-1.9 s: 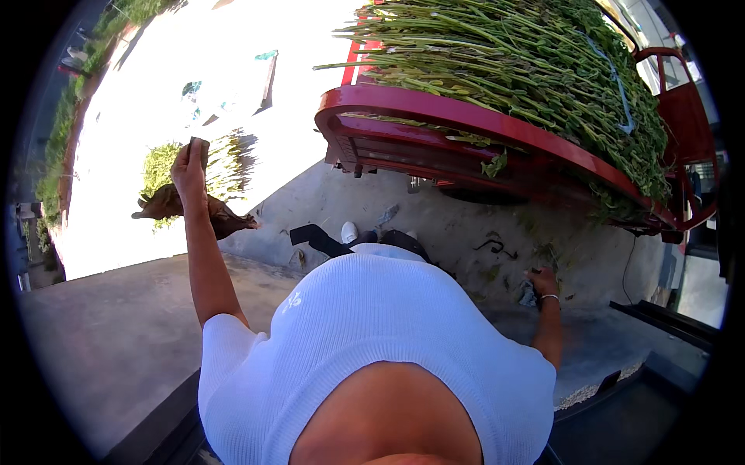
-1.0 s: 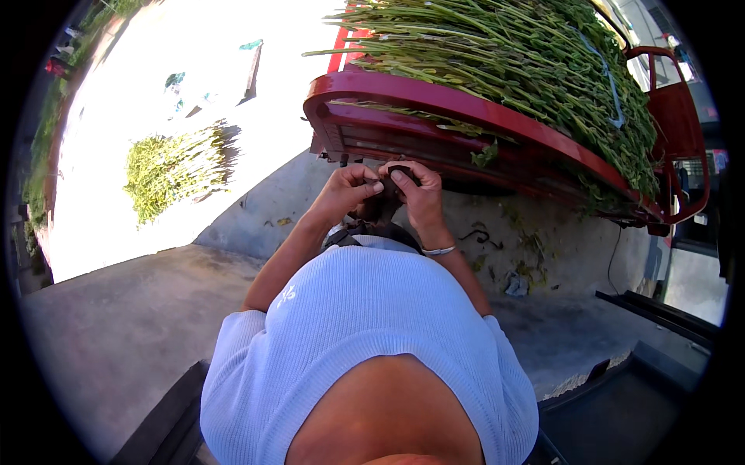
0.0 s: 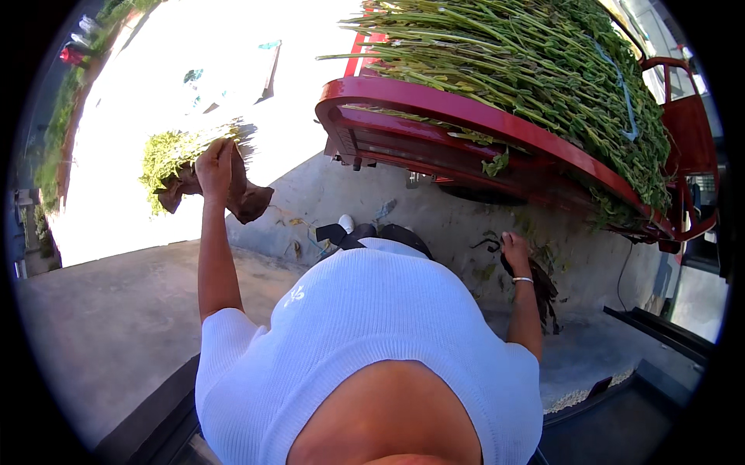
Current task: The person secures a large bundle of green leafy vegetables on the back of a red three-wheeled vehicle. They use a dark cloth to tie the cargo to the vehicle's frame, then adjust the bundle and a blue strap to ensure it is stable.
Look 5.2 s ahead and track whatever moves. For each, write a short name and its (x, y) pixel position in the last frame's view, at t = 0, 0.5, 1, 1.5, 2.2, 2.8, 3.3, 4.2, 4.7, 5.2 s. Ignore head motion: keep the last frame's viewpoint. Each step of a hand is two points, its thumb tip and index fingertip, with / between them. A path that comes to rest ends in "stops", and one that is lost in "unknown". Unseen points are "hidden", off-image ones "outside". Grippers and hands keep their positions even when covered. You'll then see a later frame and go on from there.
dark brown cloth: (233, 186) (365, 203) (381, 199) (296, 186) (354, 184) (386, 210) (310, 197) (328, 178) (387, 205) (386, 212)
bunch of brown cloth strips: (538, 285) (383, 195) (394, 193) (484, 247) (396, 191) (405, 201) (417, 192) (409, 195) (409, 193) (407, 205)
left hand: (229, 142)/(228, 144) (367, 174)/(377, 181) (379, 184)/(384, 185) (181, 162)/(188, 157) (352, 165)/(366, 177) (385, 186)/(390, 196) (243, 156)/(248, 166) (335, 168)/(344, 181) (389, 220)/(389, 209) (386, 193)/(389, 202)
right hand: (504, 233)/(507, 243) (370, 184)/(369, 171) (396, 171)/(391, 175) (515, 276)/(519, 277) (385, 196)/(386, 176) (398, 178)/(395, 177) (445, 225)/(453, 226) (390, 203)/(399, 192) (401, 183)/(401, 183) (406, 188)/(406, 191)

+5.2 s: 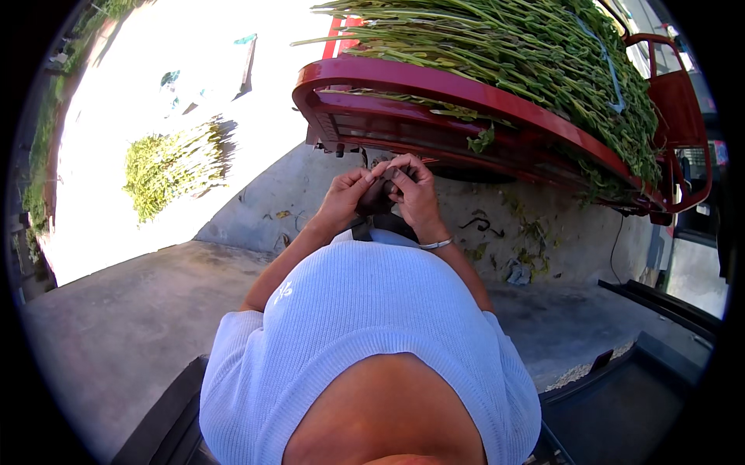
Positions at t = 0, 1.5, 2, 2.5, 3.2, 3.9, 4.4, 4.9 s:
dark brown cloth: (372, 195) (361, 188) (294, 178) (209, 189) (362, 190) (347, 197) (373, 194) (320, 165)
bunch of brown cloth strips: (393, 186) (362, 155) (421, 195) (533, 263) (385, 174) (371, 185) (386, 182) (400, 174)
left hand: (371, 176)/(375, 185) (357, 174)/(364, 175) (219, 144)/(223, 143) (190, 145)/(195, 144) (368, 179)/(365, 179) (343, 158)/(348, 165) (370, 169)/(379, 183) (292, 126)/(300, 133)
right hand: (391, 168)/(392, 172) (365, 159)/(362, 157) (459, 224)/(467, 226) (493, 224)/(501, 231) (376, 165)/(372, 158) (369, 183)/(368, 189) (384, 164)/(380, 167) (396, 178)/(401, 176)

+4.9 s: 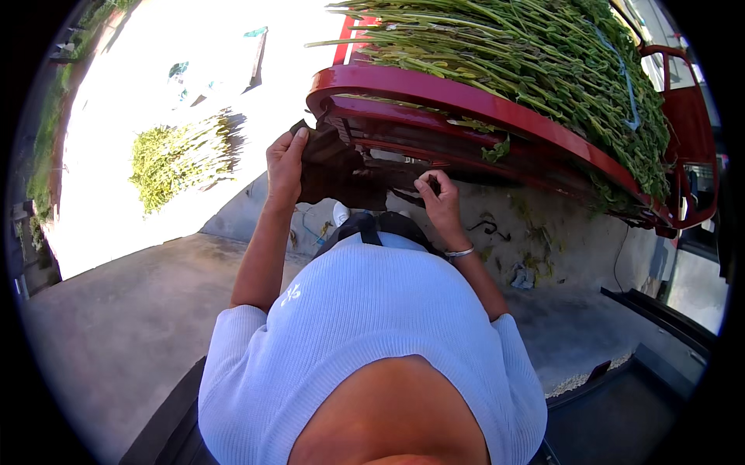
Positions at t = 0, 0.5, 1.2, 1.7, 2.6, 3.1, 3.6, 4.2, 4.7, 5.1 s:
dark brown cloth: (332, 172) (364, 198) (280, 190) (236, 170) (381, 198) (319, 179) (215, 170) (358, 190) (374, 199) (337, 192)
bunch of brown cloth strips: (413, 184) (382, 172) (517, 247) (485, 234) (403, 178) (472, 222) (544, 286) (368, 156) (398, 179) (398, 189)
left hand: (304, 131)/(312, 138) (364, 173)/(372, 176) (178, 180)/(184, 173) (278, 147)/(286, 149) (378, 168)/(385, 176) (215, 149)/(223, 146) (164, 159)/(171, 155) (365, 167)/(370, 159) (365, 179)/(374, 179) (298, 154)/(304, 156)
right hand: (408, 188)/(414, 186) (370, 171)/(368, 166) (539, 265)/(543, 269) (441, 191)/(434, 197) (393, 172)/(388, 172) (503, 250)/(506, 251) (532, 259)/(536, 257) (371, 167)/(368, 153) (382, 174)/(380, 171) (405, 219)/(409, 219)

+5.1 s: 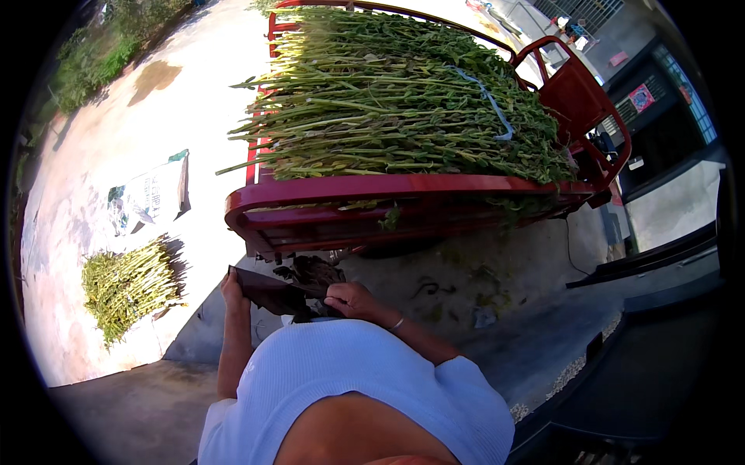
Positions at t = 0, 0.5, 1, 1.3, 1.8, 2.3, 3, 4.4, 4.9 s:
dark brown cloth: (270, 293) (237, 306) (182, 311) (294, 286) (298, 283) (209, 292) (200, 309) (230, 281) (166, 278)
bunch of brown cloth strips: (317, 277) (451, 287) (441, 292) (282, 255) (306, 265) (351, 283) (433, 301) (364, 289) (459, 289)
left hand: (232, 267)/(238, 268) (141, 288)/(149, 286) (204, 261)/(208, 266) (284, 252)/(296, 261) (292, 261)/(295, 264) (146, 271)/(153, 272) (221, 267)/(227, 271) (154, 267)/(157, 267) (152, 260)/(157, 261)
right hand: (330, 300)/(335, 299) (475, 299)/(480, 300) (378, 282)/(382, 274) (293, 265)/(294, 253) (300, 259)/(297, 256) (399, 295)/(400, 293) (370, 278)/(374, 276) (406, 279)/(409, 279) (399, 289)/(409, 287)

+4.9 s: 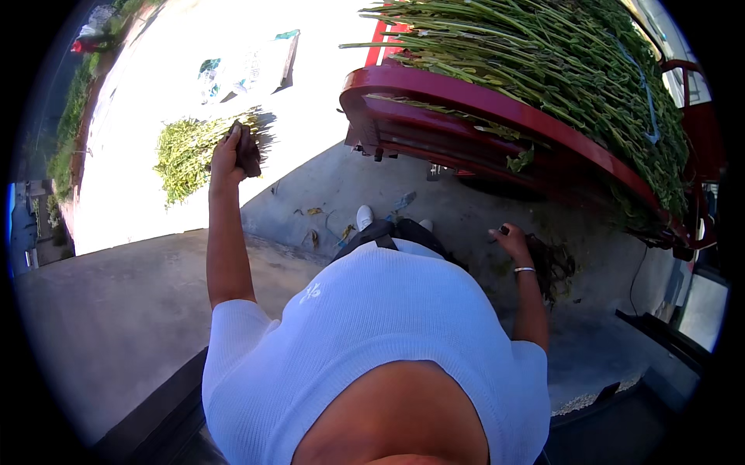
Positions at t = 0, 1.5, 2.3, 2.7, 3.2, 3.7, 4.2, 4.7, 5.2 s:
dark brown cloth: (247, 151) (250, 179) (377, 186) (309, 172) (194, 183) (353, 183) (385, 186) (293, 164) (173, 184)
bunch of brown cloth strips: (547, 262) (574, 278) (389, 168) (414, 195) (572, 283) (410, 184) (397, 172) (403, 201) (564, 287)
left hand: (235, 131)/(241, 132) (241, 150)/(247, 152) (378, 175)/(384, 179) (263, 143)/(268, 142) (157, 176)/(164, 168) (353, 153)/(359, 164) (386, 166)/(392, 172) (236, 138)/(241, 138) (149, 179)/(152, 178)
right hand: (492, 234)/(502, 235) (523, 237)/(531, 237) (395, 163)/(393, 163) (449, 225)/(455, 224) (576, 291)/(581, 294) (405, 190)/(410, 179) (396, 163)/(393, 164) (448, 239)/(459, 239) (565, 288)/(571, 288)

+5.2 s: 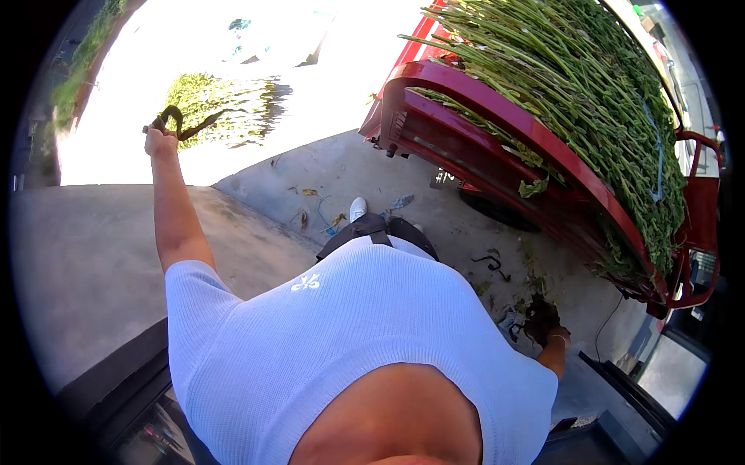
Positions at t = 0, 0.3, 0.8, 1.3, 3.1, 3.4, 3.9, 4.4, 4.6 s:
dark brown cloth: (184, 126) (280, 110) (392, 181) (326, 150) hidden hidden hidden hidden hidden
bunch of brown cloth strips: (540, 319) (501, 286) (362, 147) (444, 190) (590, 317) (588, 323) (611, 318) (625, 319) (631, 324)
left hand: (161, 114)/(165, 114) (278, 100)/(282, 109) (394, 163)/(396, 175) (266, 116)/(269, 124) (586, 329)/(601, 314) (572, 329)/(570, 329) (610, 321)/(605, 323) (621, 331)/(618, 332) (626, 337)/(623, 335)
right hand: (541, 320)/(546, 321) (477, 252)/(486, 251) (399, 165)/(396, 158) (453, 227)/(462, 229) (600, 309)/(589, 313) (609, 323)/(601, 326) (609, 353)/(607, 349) (621, 330)/(618, 333) (629, 326)/(627, 330)

